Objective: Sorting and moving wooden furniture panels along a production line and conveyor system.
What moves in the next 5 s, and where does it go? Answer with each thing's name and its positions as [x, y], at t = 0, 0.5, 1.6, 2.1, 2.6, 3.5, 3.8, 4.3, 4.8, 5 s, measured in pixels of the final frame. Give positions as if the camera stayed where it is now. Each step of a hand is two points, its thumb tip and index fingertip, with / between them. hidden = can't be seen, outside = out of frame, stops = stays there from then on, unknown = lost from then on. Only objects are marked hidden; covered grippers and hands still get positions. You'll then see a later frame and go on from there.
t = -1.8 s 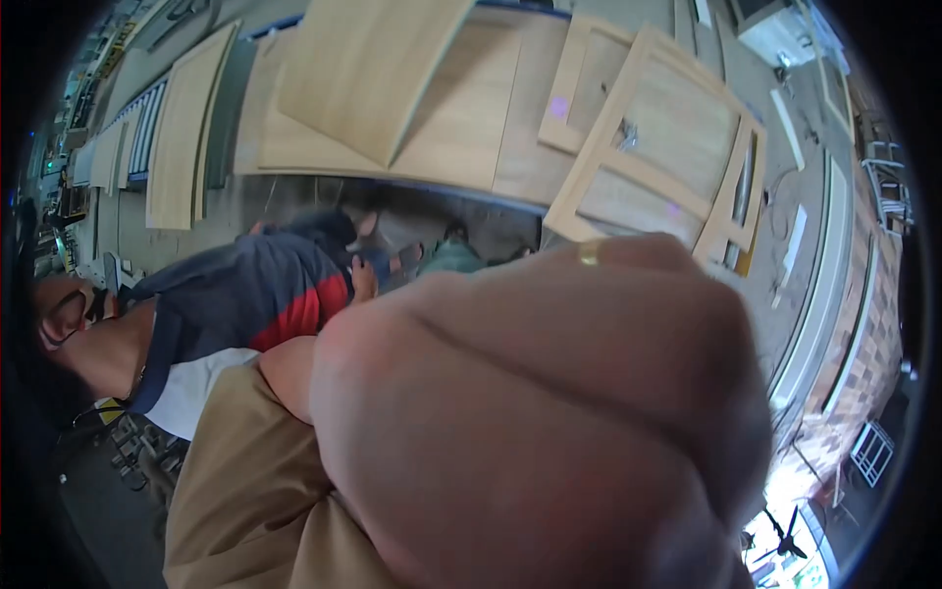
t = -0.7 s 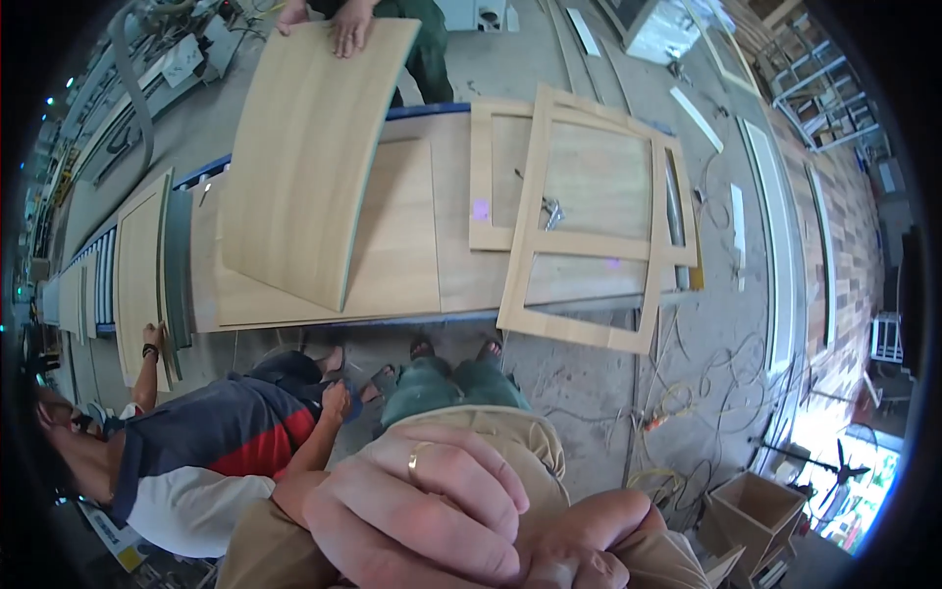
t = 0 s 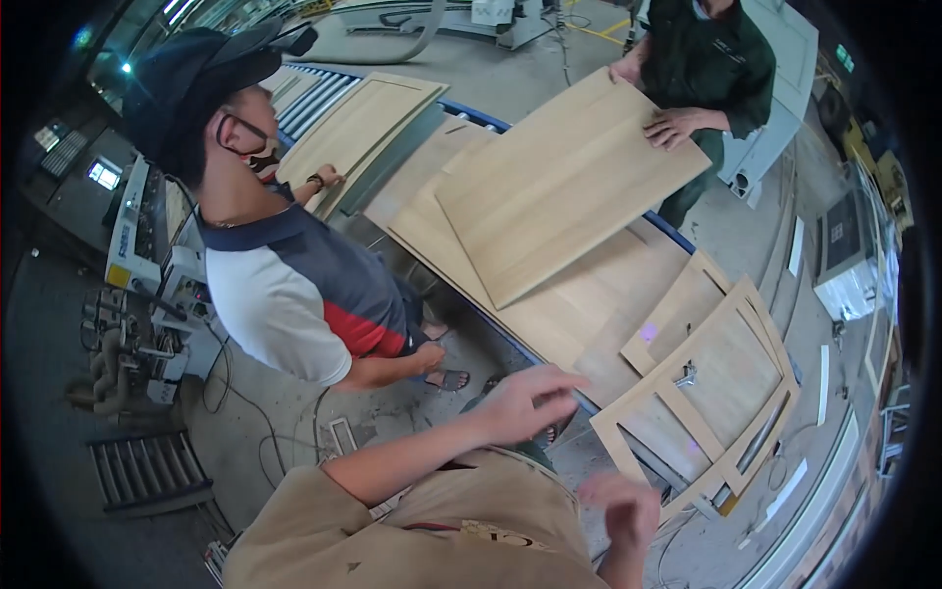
left hand: [571, 409]/[587, 386] [480, 386]/[478, 372] [480, 355]/[480, 351] [465, 356]/[465, 355] [474, 357]/[473, 354] [471, 360]/[470, 356] [472, 362]/[471, 358] [470, 364]/[468, 361] [467, 372]/[466, 371] [459, 377]/[458, 375]
right hand: [618, 510]/[595, 500] [585, 481]/[581, 481] [523, 504]/[518, 503] [537, 488]/[530, 489] [530, 496]/[525, 494] [532, 490]/[525, 490] [529, 494]/[524, 494] [537, 499]/[532, 499] [582, 487]/[575, 487] [596, 478]/[589, 480]

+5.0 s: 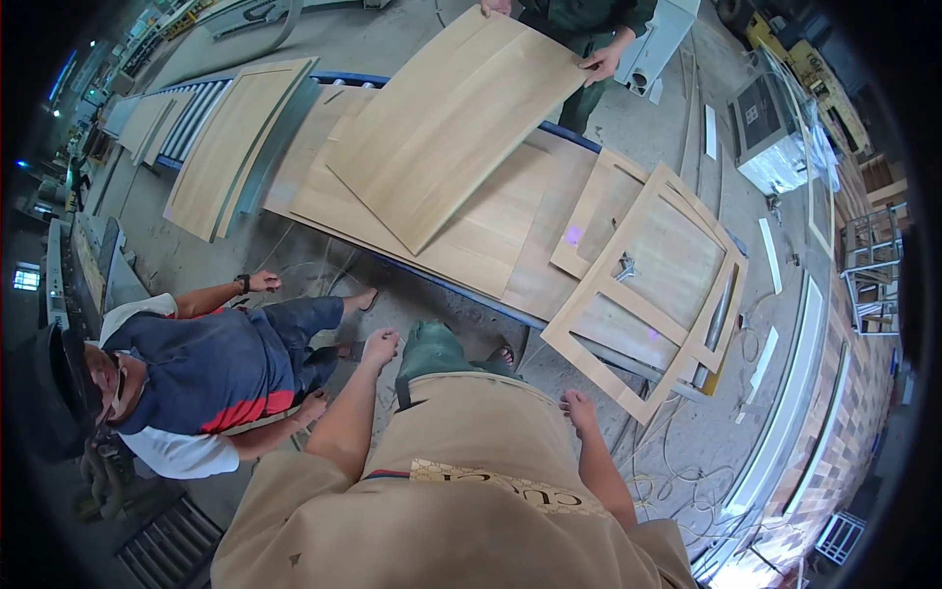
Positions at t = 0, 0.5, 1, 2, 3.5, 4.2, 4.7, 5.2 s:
left hand: [399, 335]/[398, 333] [386, 354]/[386, 354] [392, 339]/[391, 339] [393, 347]/[394, 348] [398, 348]/[398, 349] stops

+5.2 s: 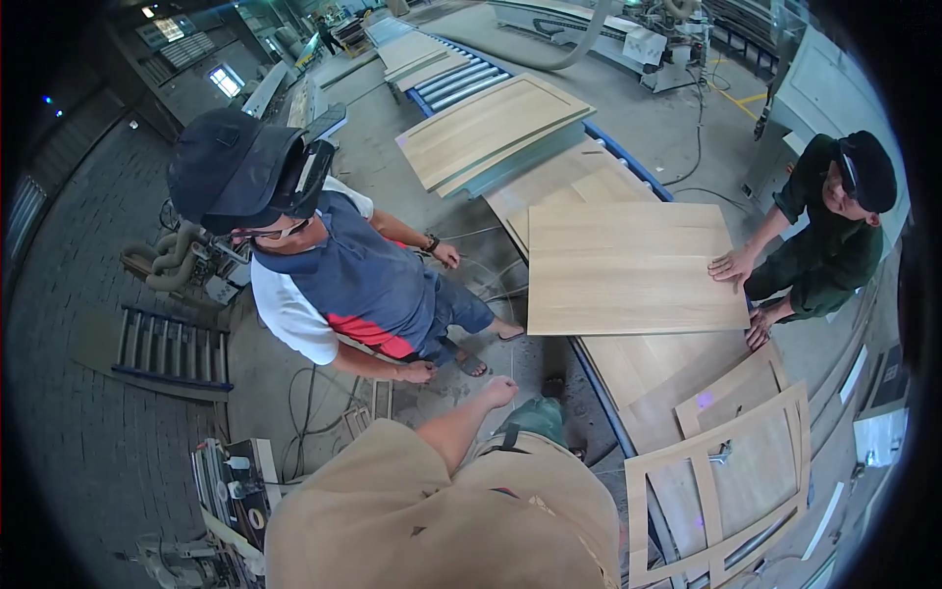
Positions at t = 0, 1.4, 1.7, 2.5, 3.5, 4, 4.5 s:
left hand: [520, 390]/[516, 388] [546, 308]/[542, 313] [499, 389]/[499, 395] [517, 369]/[517, 372] [513, 385]/[511, 385] stops

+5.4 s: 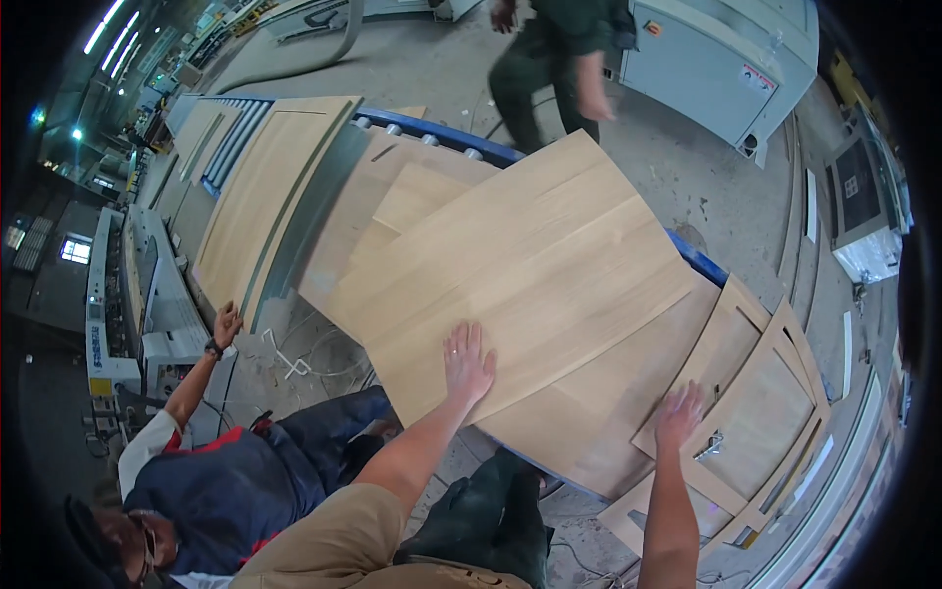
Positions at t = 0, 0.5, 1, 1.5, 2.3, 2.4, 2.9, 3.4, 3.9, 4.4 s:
left hand: [494, 355]/[477, 327] [504, 337]/[484, 310] [504, 338]/[484, 310] [508, 336]/[488, 307] [506, 336]/[486, 308] [505, 335]/[485, 307] [507, 338]/[488, 309] [500, 331]/[483, 305] [501, 326]/[482, 302] [498, 320]/[478, 296]
right hand: [672, 396]/[692, 382] [675, 383]/[700, 377] [675, 382]/[701, 376] [678, 379]/[706, 374] [594, 311]/[609, 285] [593, 310]/[609, 284] [594, 313]/[611, 288] [581, 378]/[599, 356] [590, 482]/[608, 469] [574, 500]/[591, 486]

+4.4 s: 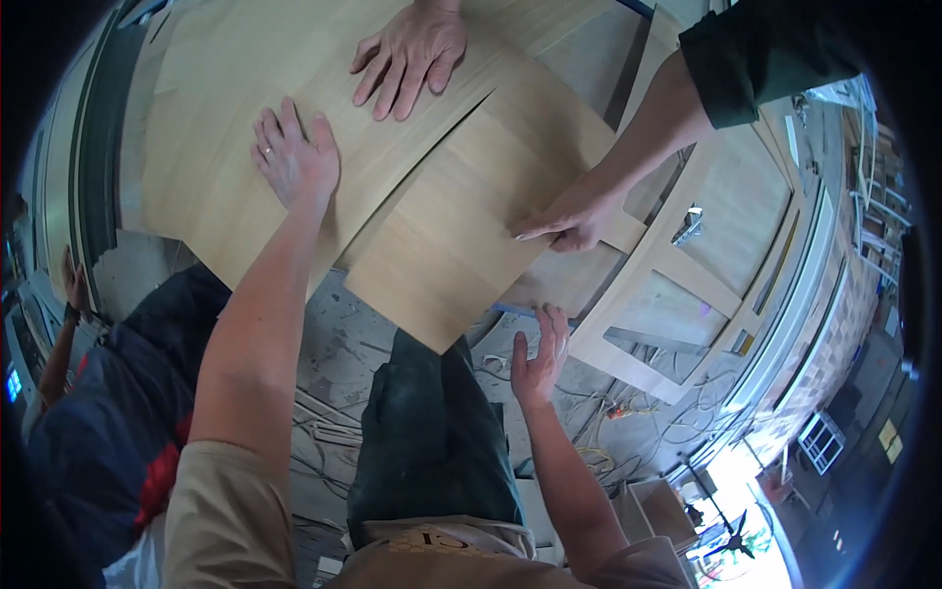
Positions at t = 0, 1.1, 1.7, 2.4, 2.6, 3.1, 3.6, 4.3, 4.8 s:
right hand: [525, 336]/[542, 311] [403, 228]/[395, 186] [450, 280]/[454, 244] [508, 321]/[540, 277] [507, 318]/[536, 274] [511, 396]/[529, 369] [523, 477]/[518, 475] [575, 424]/[570, 421] [575, 414]/[570, 408]

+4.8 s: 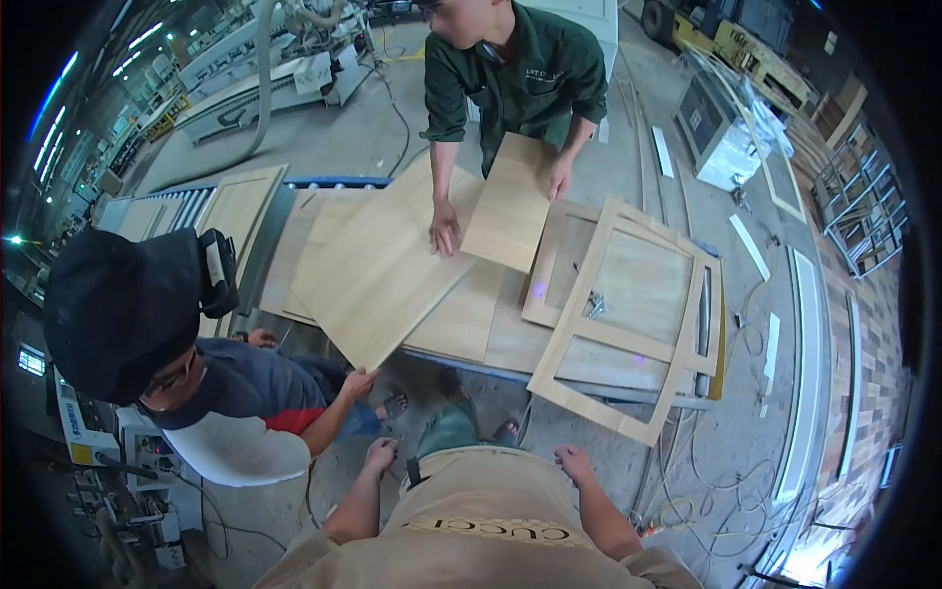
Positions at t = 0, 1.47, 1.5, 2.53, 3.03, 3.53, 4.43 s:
left hand: [396, 441]/[396, 443] [406, 436]/[405, 436] [405, 436]/[405, 436] [401, 434]/[400, 437] [397, 434]/[393, 435] [387, 371]/[374, 344] [396, 367]/[391, 335]
right hand: [557, 450]/[556, 452] [577, 441]/[573, 444] [578, 441]/[574, 444] [571, 447]/[567, 450] [566, 446]/[563, 449] [580, 456]/[583, 459] [439, 317]/[443, 326]

